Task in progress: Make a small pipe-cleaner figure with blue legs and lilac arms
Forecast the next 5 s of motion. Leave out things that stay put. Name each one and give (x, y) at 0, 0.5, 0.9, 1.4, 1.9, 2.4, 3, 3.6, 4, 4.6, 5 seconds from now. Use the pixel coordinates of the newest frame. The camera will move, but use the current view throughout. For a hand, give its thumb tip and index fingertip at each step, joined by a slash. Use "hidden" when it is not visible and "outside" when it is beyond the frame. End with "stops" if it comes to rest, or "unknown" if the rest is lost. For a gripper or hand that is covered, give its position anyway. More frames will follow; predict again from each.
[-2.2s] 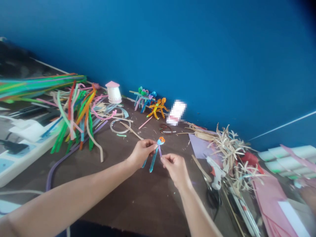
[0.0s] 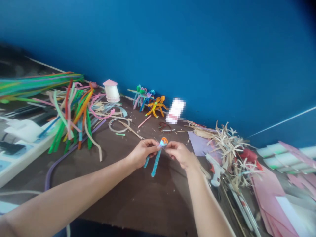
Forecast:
blue pipe-cleaner figure with orange head: (159, 153) (156, 149) (158, 150) (158, 151) (159, 154) (162, 157) (156, 152) (159, 155) (160, 161) stops
lilac pipe cleaner: (164, 149) (159, 148) (189, 181) (187, 177) (192, 178) (165, 155) (160, 150) (166, 151) (181, 179) stops
left hand: (162, 147)/(159, 148) (160, 144)/(158, 144) (161, 146)/(160, 146) (160, 146)/(158, 147) (163, 150)/(161, 151) (165, 153)/(163, 152) (161, 147)/(158, 148) (163, 151)/(161, 153) (164, 157)/(163, 158) (163, 153)/(162, 153) (162, 154)/(161, 153)
right hand: (165, 150)/(167, 151) (160, 149)/(157, 149) (162, 150)/(159, 149) (163, 152)/(159, 152) (169, 150)/(166, 151) (166, 154)/(169, 158) (161, 154)/(157, 157) (169, 150)/(166, 151) (167, 153)/(168, 157) (166, 155)/(166, 157) (164, 155)/(166, 159)

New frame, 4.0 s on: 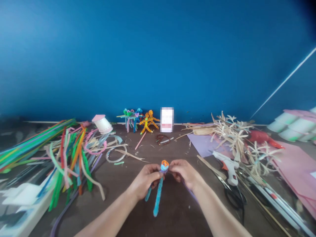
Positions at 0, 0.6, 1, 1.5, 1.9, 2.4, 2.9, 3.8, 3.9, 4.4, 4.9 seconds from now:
blue pipe-cleaner figure with orange head: (161, 179) (159, 177) (160, 177) (162, 178) (160, 177) (161, 181) (160, 178) (156, 172) (157, 172) (157, 177) (156, 171)
lilac pipe cleaner: (190, 192) (188, 190) (188, 192) (186, 192) (188, 195) (186, 195) (184, 191) (160, 168) (164, 171) (187, 196) (184, 200)
left hand: (164, 174)/(164, 175) (163, 169)/(162, 169) (162, 170)/(162, 170) (165, 173)/(162, 172) (162, 169)/(162, 171) (165, 175)/(164, 173) (163, 171)/(163, 171) (160, 164)/(156, 167) (160, 164)/(157, 167) (161, 171)/(162, 173) (158, 162)/(156, 164)
right hand: (167, 167)/(170, 172) (165, 171)/(167, 172) (165, 171)/(168, 175) (166, 171)/(168, 172) (165, 169)/(166, 173) (164, 171)/(169, 176) (164, 168)/(166, 169) (161, 172)/(158, 177) (162, 172)/(159, 176) (166, 167)/(168, 169) (160, 171)/(160, 179)

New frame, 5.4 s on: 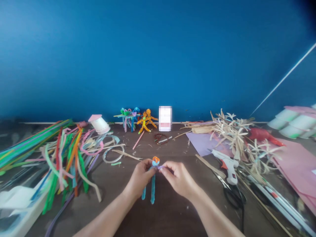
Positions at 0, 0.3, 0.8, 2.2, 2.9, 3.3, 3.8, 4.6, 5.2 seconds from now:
lilac pipe cleaner: (160, 167) (189, 196) (159, 168) (170, 197) (165, 198) (160, 199) (157, 205) (152, 206) (141, 174)
left hand: (160, 167)/(157, 167) (160, 169)/(158, 173) (156, 162)/(156, 166) (159, 165)/(161, 167) (157, 163)/(156, 166) stops
right hand: (162, 169)/(161, 176) (166, 162)/(165, 167) (159, 172)/(160, 182) (161, 162)/(161, 167) (161, 164)/(162, 170) (162, 163)/(162, 169) (160, 165)/(162, 172) (161, 169)/(156, 167) (160, 168)/(157, 164)

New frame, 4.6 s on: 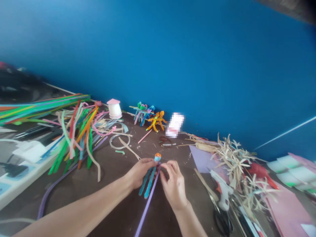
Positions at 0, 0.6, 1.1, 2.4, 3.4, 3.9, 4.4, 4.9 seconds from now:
blue pipe-cleaner figure with orange head: (153, 171) (154, 174) (155, 175) (153, 170) (151, 170) (154, 173) (159, 175) (159, 172)
lilac pipe cleaner: (148, 203) (144, 169) (170, 148) (164, 168) (160, 169) (164, 167) (174, 197) (175, 194)
left hand: (159, 162)/(159, 166) (162, 164)/(161, 170) (162, 167)/(162, 169) (161, 163)/(161, 163) (160, 161)/(159, 162) (161, 163)/(161, 167) (164, 178)/(166, 165) (161, 163)/(162, 171)
right hand: (164, 171)/(160, 167) (164, 170)/(161, 165) (166, 168)/(164, 170) (162, 172)/(160, 179) (162, 175)/(161, 181) (165, 170)/(163, 169) (165, 168)/(165, 173) (169, 166)/(169, 172)

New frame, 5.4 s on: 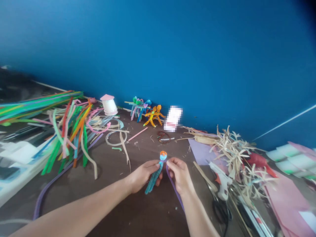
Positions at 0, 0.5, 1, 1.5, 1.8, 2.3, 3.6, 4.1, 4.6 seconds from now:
blue pipe-cleaner figure with orange head: (158, 169) (153, 168) (149, 170) (147, 168) (148, 169) (152, 166) (151, 167) (150, 163) (148, 168)
lilac pipe cleaner: (174, 188) (171, 187) (168, 182) (167, 195) (186, 192) (172, 151) (162, 174) (159, 167) (163, 139)
left hand: (162, 164)/(163, 170) (161, 161)/(161, 162) (160, 161)/(158, 164) (158, 159)/(155, 163) (160, 162)/(156, 166) (159, 165)/(157, 170) (159, 161)/(158, 161) (158, 160)/(157, 164) (160, 165)/(158, 168)
right hand: (167, 161)/(168, 167) (164, 161)/(163, 167) (162, 161)/(160, 169) (159, 168)/(159, 159) (161, 167)/(159, 167) (163, 164)/(165, 174) (161, 162)/(156, 173) (155, 174)/(157, 181) (180, 158)/(169, 151)

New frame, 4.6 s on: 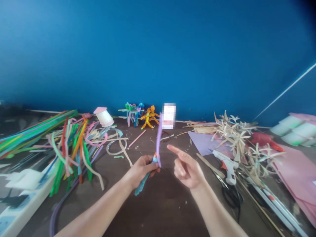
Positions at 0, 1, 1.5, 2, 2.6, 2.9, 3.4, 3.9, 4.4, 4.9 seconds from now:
blue pipe-cleaner figure with orange head: (149, 170) (154, 165) (154, 167) (149, 169) (150, 165) (150, 165) (150, 167) (150, 165) (148, 169) (149, 169)
lilac pipe cleaner: (159, 138) (181, 157) (179, 163) (181, 155) (160, 163) (164, 162) (181, 202) (182, 201) (184, 189) (175, 191)
left hand: (161, 164)/(159, 168) (162, 164)/(161, 169) (163, 165)/(162, 168) (158, 159)/(158, 160) (158, 158)/(159, 161) (159, 159)/(156, 163) (159, 157)/(158, 162) (158, 159)/(155, 164) (160, 161)/(158, 165) (160, 160)/(160, 161)
right hand: (178, 153)/(167, 149) (164, 164)/(167, 169) (165, 163)/(167, 174) (165, 164)/(161, 160) (159, 170)/(157, 173) (165, 164)/(163, 166) (162, 164)/(162, 169) (162, 168)/(162, 172) (164, 165)/(165, 170) (160, 169)/(158, 175)

